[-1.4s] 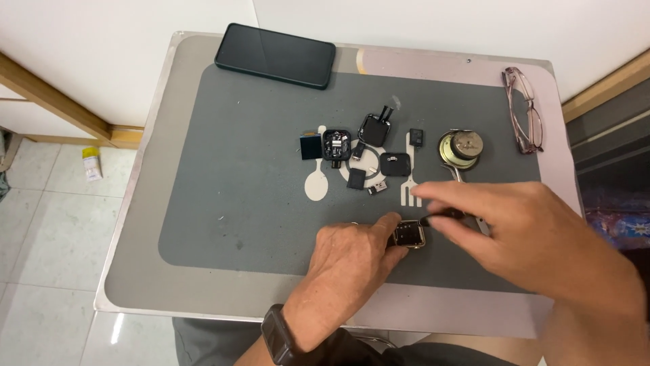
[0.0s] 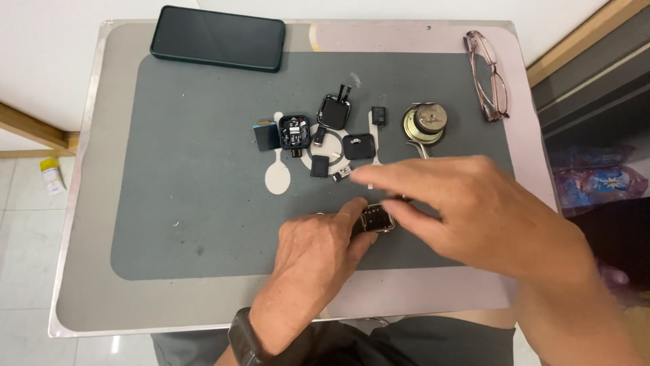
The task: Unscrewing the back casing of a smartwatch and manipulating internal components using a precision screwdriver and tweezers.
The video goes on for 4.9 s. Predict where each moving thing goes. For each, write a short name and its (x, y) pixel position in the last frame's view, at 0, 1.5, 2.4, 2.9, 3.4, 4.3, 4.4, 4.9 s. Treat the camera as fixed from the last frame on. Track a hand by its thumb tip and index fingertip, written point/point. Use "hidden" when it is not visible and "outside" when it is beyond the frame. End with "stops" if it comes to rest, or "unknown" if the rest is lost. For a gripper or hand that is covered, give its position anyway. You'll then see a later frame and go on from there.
black precision screwdriver: (402, 200) (399, 192) (411, 190) (410, 202) (422, 196) (411, 201) (416, 196) (413, 200)
left hand: (370, 236)/(356, 214) (370, 234)/(357, 209) (372, 234)/(362, 202) (372, 234)/(364, 203) (374, 235)/(364, 210) (375, 234)/(364, 213) (375, 235)/(365, 213) (375, 236)/(368, 202)
right hand: (390, 202)/(357, 174) (404, 184)/(369, 159) (393, 191)/(374, 167) (409, 212)/(377, 181) (418, 207)/(399, 178) (412, 211)/(378, 184) (407, 206)/(388, 177) (412, 209)/(381, 182)

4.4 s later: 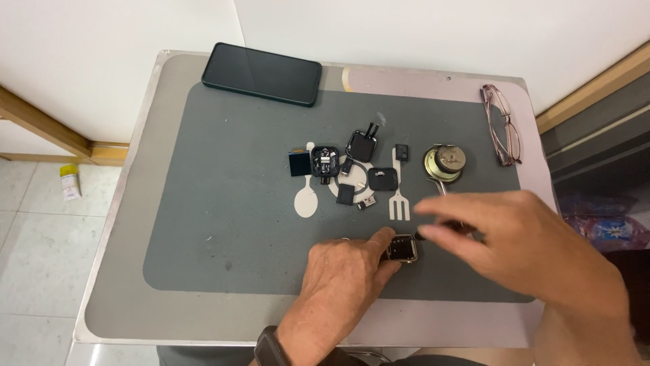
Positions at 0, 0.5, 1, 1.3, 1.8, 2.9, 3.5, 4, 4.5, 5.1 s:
black precision screwdriver: (441, 229) (438, 233) (456, 223) (450, 226) (460, 238) hidden hidden (439, 227) hidden hidden
left hand: (395, 264)/(386, 242) (394, 265)/(389, 231) (394, 264)/(389, 230) (394, 263)/(388, 230) (399, 261)/(387, 226) (403, 259)/(392, 230) (400, 261)/(388, 234) (397, 265)/(388, 235) (401, 266)/(390, 238) (390, 266)/(382, 228)
right hand: (431, 238)/(415, 210) (437, 241)/(409, 213) (430, 224)/(416, 205) (429, 220)/(419, 206) (439, 227)/(409, 204) (433, 222)/(419, 206) (412, 224)/(408, 211) (409, 223)/(415, 205) (428, 239)/(410, 227) (436, 228)/(419, 224)

